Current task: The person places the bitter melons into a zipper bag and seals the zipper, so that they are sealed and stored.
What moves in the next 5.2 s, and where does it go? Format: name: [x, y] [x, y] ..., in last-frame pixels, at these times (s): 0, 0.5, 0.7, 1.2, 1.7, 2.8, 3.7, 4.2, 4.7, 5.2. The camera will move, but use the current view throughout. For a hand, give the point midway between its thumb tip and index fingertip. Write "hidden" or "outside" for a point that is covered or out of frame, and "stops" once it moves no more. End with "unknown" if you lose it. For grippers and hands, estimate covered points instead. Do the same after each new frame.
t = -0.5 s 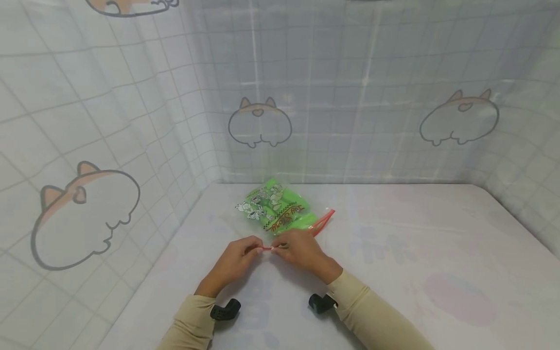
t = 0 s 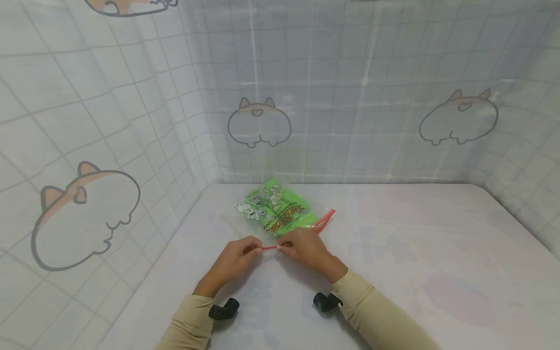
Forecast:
right hand: [266, 249] [264, 249] [263, 249] [267, 246] [275, 244] [287, 239] [290, 238] [294, 236] [299, 232] [307, 229]

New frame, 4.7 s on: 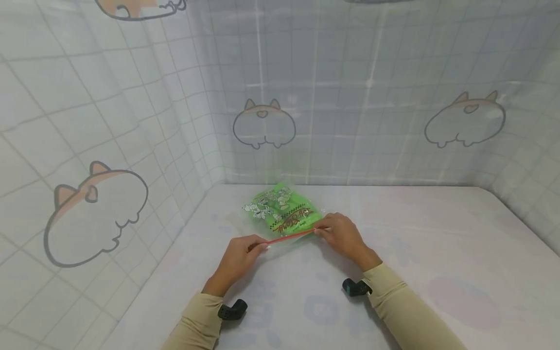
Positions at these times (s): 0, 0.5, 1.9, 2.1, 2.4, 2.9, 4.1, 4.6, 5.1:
left hand: [257, 248] [255, 248] [251, 248] [250, 248] [249, 248] [250, 249] [243, 229] [241, 216] [245, 205]
right hand: [303, 233] [311, 230] [327, 222] unknown

